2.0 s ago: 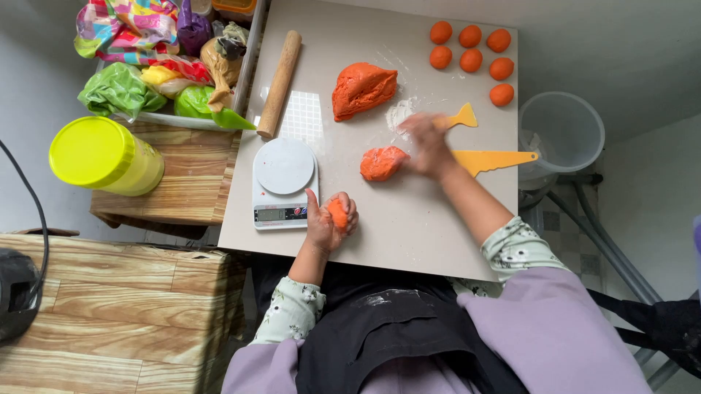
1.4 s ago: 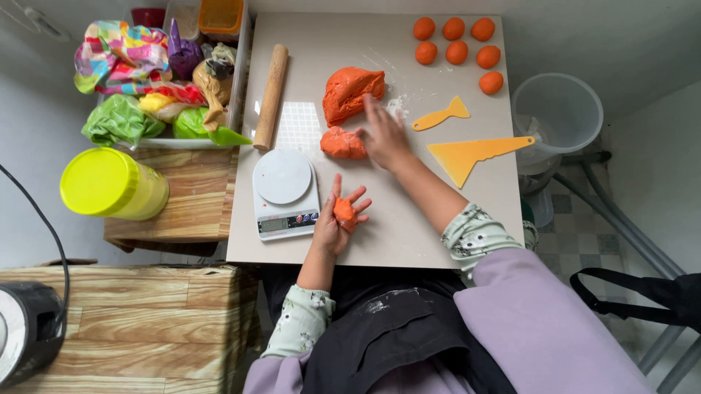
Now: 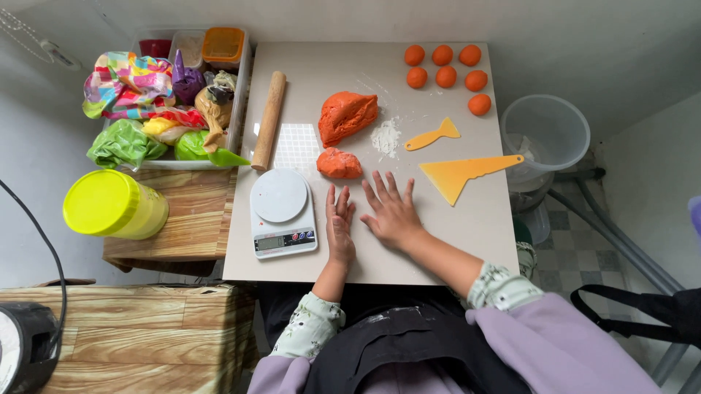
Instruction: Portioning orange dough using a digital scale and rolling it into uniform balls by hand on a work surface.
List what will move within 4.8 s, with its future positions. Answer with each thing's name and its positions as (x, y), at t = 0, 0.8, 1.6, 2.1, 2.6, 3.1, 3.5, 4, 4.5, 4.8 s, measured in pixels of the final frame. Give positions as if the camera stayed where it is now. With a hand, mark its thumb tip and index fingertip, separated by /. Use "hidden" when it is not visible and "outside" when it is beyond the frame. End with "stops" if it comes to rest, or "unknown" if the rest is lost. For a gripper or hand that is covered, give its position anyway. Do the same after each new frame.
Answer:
orange dough ball: hidden hidden (394, 211) (372, 215) (357, 198) (367, 199) (367, 207) (365, 209) (362, 214) (376, 199)
left hand: (332, 216)/(331, 186) (333, 220)/(327, 190) (368, 220)/(368, 201) (375, 202)/(376, 190) (364, 205)/(349, 179) (369, 202)/(369, 183) (361, 199)/(365, 186) (384, 218)/(378, 193) (354, 196)/(377, 186) (330, 199)/(394, 200)
right hand: (362, 217)/(363, 182) (356, 218)/(362, 182) (406, 193)/(396, 219) (390, 253)/(397, 206) (373, 164)/(384, 133) (369, 202)/(370, 172) (373, 207)/(371, 179) (365, 204)/(371, 201) (368, 230)/(372, 197) (361, 199)/(365, 199)

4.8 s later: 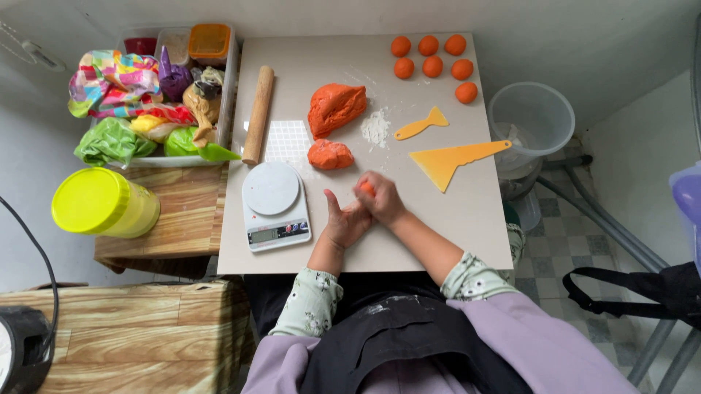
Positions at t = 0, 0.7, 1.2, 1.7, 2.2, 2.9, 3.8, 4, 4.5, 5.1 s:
orange dough ball: (368, 189) (375, 202) (379, 210) hidden hidden hidden hidden hidden hidden (394, 206)
left hand: (323, 191)/(386, 190) (324, 191)/(347, 176) (324, 192)/(342, 181) (322, 191)/(340, 180) (322, 190)/(340, 179) (321, 190)/(338, 179) (326, 188)/(343, 178) stops
right hand: (353, 189)/(357, 189) (365, 186)/(369, 162) (377, 193)/(377, 165) (367, 183)/(375, 159) (384, 195)/(387, 169) (351, 183)/(357, 154) (371, 182)/(385, 179) (361, 207)/(372, 207) (367, 206)/(377, 210) (388, 200)/(393, 199)

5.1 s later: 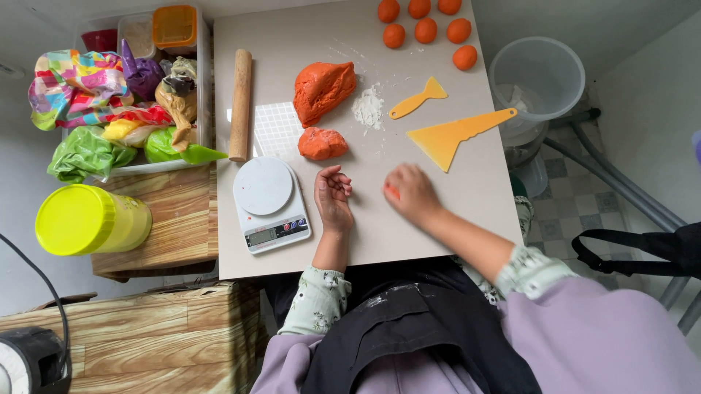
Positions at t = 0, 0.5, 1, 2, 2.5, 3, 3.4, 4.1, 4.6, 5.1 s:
orange dough ball: (392, 193) (398, 189) (395, 190) (384, 174) (376, 169) (372, 177) (385, 201) hidden hidden (365, 170)
right hand: (386, 188)/(391, 186) (384, 187)/(397, 188) (385, 191)/(394, 185) (372, 173)/(382, 169) (370, 174)/(369, 154) (360, 179)/(374, 174) (371, 207)/(378, 200) (354, 161)/(365, 157) (353, 161)/(367, 155) (351, 167)/(355, 150)

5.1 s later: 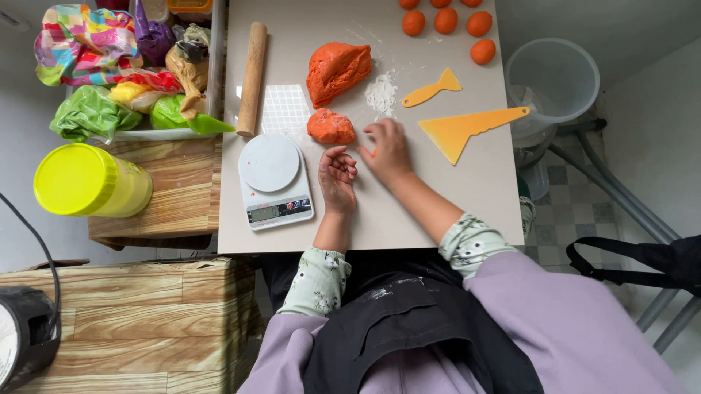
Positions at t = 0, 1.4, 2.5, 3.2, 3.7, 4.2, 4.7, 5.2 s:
orange dough ball: (375, 153) (452, 51) stops
medium lump of orange dough: (330, 127) (330, 127) (332, 127) (376, 154) (368, 147) stops
small yellow scraper: (433, 89) (433, 89) (427, 99) (401, 147) (379, 151) (389, 156) (386, 164) (363, 157)
small rough piece of orange dough: hidden hidden hidden hidden hidden (375, 176) (365, 174) (357, 175)
left hand: (318, 162)/(342, 147) (328, 160)/(349, 146) (351, 132)/(317, 114) (398, 182)/(366, 150) (378, 176)/(362, 167) (367, 182)/(369, 174) (367, 183)/(360, 167) (364, 179)/(352, 170)
right hand: (360, 149)/(366, 133) (442, 59)/(451, 34) (433, 102)/(425, 91) (426, 115)/(403, 147) (376, 141)/(380, 163) (415, 117)/(398, 143) (416, 140)/(396, 166) (381, 129)/(371, 158)

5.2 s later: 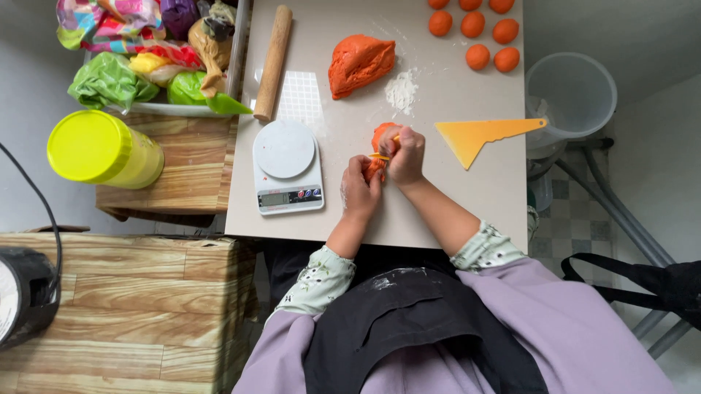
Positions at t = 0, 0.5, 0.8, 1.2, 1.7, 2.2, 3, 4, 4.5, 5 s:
medium lump of orange dough: (384, 136) (384, 136) (384, 136) (384, 136) (384, 136) (384, 136) (370, 149) (380, 143) stops
small yellow scraper: (387, 151) (408, 158) (416, 168) (417, 167) (415, 170) (414, 169) (374, 156) (377, 165) (377, 169) (385, 169)
small rough piece of orange dough: (373, 169) (377, 170) (341, 161) (286, 149) stops
left hand: (380, 173)/(368, 163) (381, 175)/(373, 159) (348, 163)/(343, 154) (295, 158)/(288, 143) (281, 147)/(243, 112) (296, 149)/(268, 124) (381, 164)/(368, 158) (365, 175)/(356, 160) (279, 165)/(268, 148) (260, 164)/(241, 134)
right hand: (406, 125)/(392, 153) (418, 143)/(411, 164) (432, 151)/(423, 172) (429, 157)/(421, 176) (427, 160)/(419, 177) (435, 146)/(421, 168) (384, 126)/(381, 153) (388, 137)/(385, 164) (383, 149)/(384, 171) (400, 140)/(394, 166)

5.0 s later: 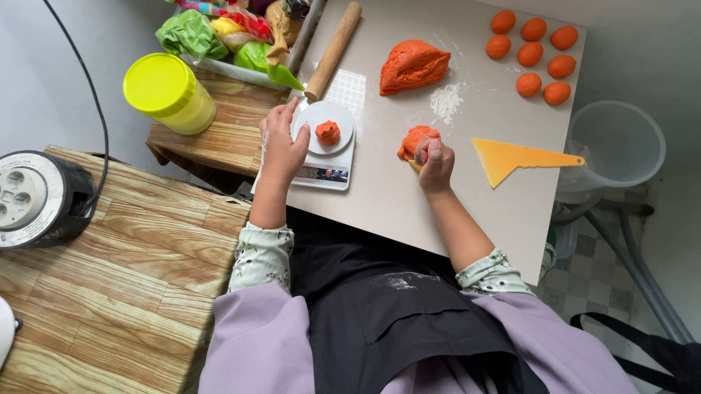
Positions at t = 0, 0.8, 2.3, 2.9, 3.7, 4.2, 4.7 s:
small yellow scraper: (417, 164) hidden hidden (414, 140) (418, 170) stops
left hand: (305, 130)/(296, 100) (402, 160)/(391, 152) (308, 121)/(307, 111) (393, 164)/(391, 152) (395, 154)/(395, 147) (335, 132)/(327, 118) (305, 114)/(305, 106)
right hand: (438, 139)/(426, 163) (402, 125)/(398, 149) (426, 137)/(420, 160) (441, 111)/(428, 134) (456, 135)/(436, 156) (449, 136)/(429, 157) (443, 139)/(426, 160)

